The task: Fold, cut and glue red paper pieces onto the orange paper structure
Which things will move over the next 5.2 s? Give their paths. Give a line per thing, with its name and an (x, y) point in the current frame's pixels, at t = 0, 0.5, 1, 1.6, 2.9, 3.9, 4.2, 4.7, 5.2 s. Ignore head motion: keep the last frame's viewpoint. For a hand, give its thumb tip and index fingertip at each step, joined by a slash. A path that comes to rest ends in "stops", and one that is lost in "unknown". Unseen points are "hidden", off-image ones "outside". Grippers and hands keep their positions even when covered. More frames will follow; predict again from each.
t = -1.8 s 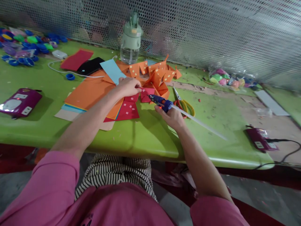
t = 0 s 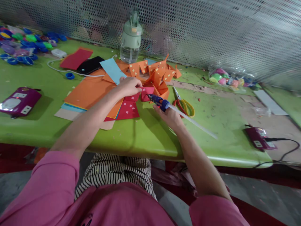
blue hot glue gun: (160, 102) (160, 103) (160, 103) (185, 101) (185, 111) (185, 111) (186, 110) (188, 110) (214, 105)
right hand: (153, 106)/(155, 105) (153, 105)/(155, 105) (153, 106)/(155, 107) (174, 107)/(183, 105) (136, 108)/(136, 109) (150, 94)/(152, 96) (169, 100)/(170, 101) (187, 119)/(191, 112) (195, 109)/(191, 110)

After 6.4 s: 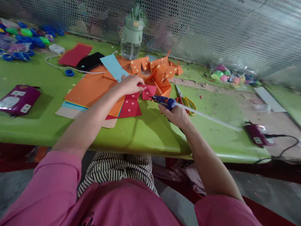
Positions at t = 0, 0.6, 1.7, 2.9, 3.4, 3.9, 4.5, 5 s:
blue hot glue gun: (165, 102) (165, 101) (189, 104) (188, 106) stops
right hand: (158, 105)/(162, 111) (158, 105)/(161, 109) (182, 110)/(194, 109) (141, 105)/(140, 106) (150, 98)/(150, 99) (150, 97)/(153, 99) (153, 92)/(156, 91) (156, 92)/(162, 88)

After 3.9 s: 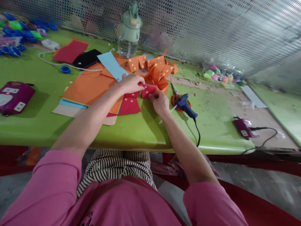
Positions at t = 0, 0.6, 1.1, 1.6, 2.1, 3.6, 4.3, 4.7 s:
folded red paper piece with dots: (143, 92) (145, 90) (145, 90) (145, 90) (151, 86) (180, 74) (173, 88) (173, 88)
left hand: (141, 88)/(143, 87) (144, 86)/(144, 86) (146, 87)/(146, 88) (147, 86)/(146, 87) (141, 85)/(142, 80) (165, 56)/(165, 57) (87, 82)/(91, 84) (98, 85)/(94, 88)
right hand: (149, 95)/(151, 97) (151, 90)/(154, 89) (155, 90)/(160, 86) (154, 90)/(161, 87) (164, 87)/(168, 86) (140, 105)/(138, 105) (144, 99)/(142, 100) (137, 108)/(137, 107)

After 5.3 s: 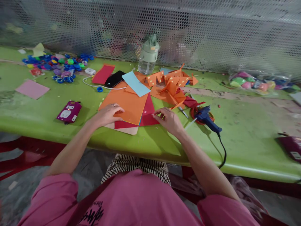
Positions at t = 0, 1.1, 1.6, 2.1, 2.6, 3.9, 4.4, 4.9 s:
large red paper sheet: (147, 114) (148, 113) (148, 111) (148, 111) (152, 120) (170, 129) (166, 114) (129, 138)
left hand: (122, 118)/(123, 114) (127, 118)/(128, 116) (145, 116)/(145, 106) (142, 115)/(144, 105) (139, 114)/(139, 104) (150, 126)/(150, 127) unknown
right hand: (154, 115)/(154, 116) (151, 121)/(151, 122) (150, 113)/(156, 111) (151, 113)/(152, 105) (166, 130)/(163, 120) (207, 150)/(197, 138) (183, 145)/(187, 148) (171, 142)/(166, 131)

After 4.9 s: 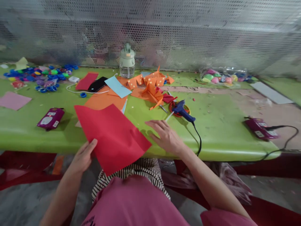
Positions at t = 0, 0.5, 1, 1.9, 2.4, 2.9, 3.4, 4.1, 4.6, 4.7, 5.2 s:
blue hot glue gun: (181, 110) (181, 110) (181, 110) (189, 110) stops
large red paper sheet: (113, 136) (118, 137) (122, 135) (120, 127) (123, 126) (126, 125) (127, 124) (128, 121) stops
left hand: (97, 141)/(102, 133) (100, 140)/(95, 128) (115, 153)/(129, 146) (120, 144)/(130, 136) (132, 147)/(136, 139) (123, 128)/(117, 131) (125, 122)/(119, 122) (124, 118)/(119, 118) (125, 120)/(121, 120) (125, 121)/(120, 120) (125, 122)/(120, 122)
right hand: (149, 133)/(145, 124) (142, 149)/(131, 143) (151, 146)/(143, 137) (197, 117)/(193, 110) (156, 138)/(150, 128) (162, 136)/(162, 137) (163, 141)/(164, 144) (166, 130)/(165, 132) (164, 134)/(164, 135) (163, 137)/(165, 139) (165, 138)/(166, 141)

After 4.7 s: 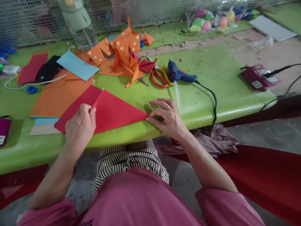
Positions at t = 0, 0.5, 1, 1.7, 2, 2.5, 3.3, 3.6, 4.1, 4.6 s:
large red paper sheet: (100, 110) (101, 111) (101, 110) (101, 112) (101, 110) (99, 111) (100, 110) (99, 111) (102, 111) (91, 119)
left hand: (94, 109)/(91, 110) (97, 111)/(93, 113) (97, 108)/(93, 109) (98, 107)/(102, 101) (109, 110)/(114, 101) (125, 120)/(113, 101) (125, 120)/(114, 101) (126, 121)/(114, 101) (142, 127)/(141, 111) (139, 125)/(137, 121)
right hand: (147, 117)/(149, 118) (148, 117)/(151, 120) (148, 117)/(152, 120) (148, 117)/(151, 119) (153, 119)/(152, 116) (153, 124)/(144, 114) (129, 144)/(135, 122) (144, 136)/(148, 118) (155, 128)/(154, 118) (150, 129)/(152, 122)

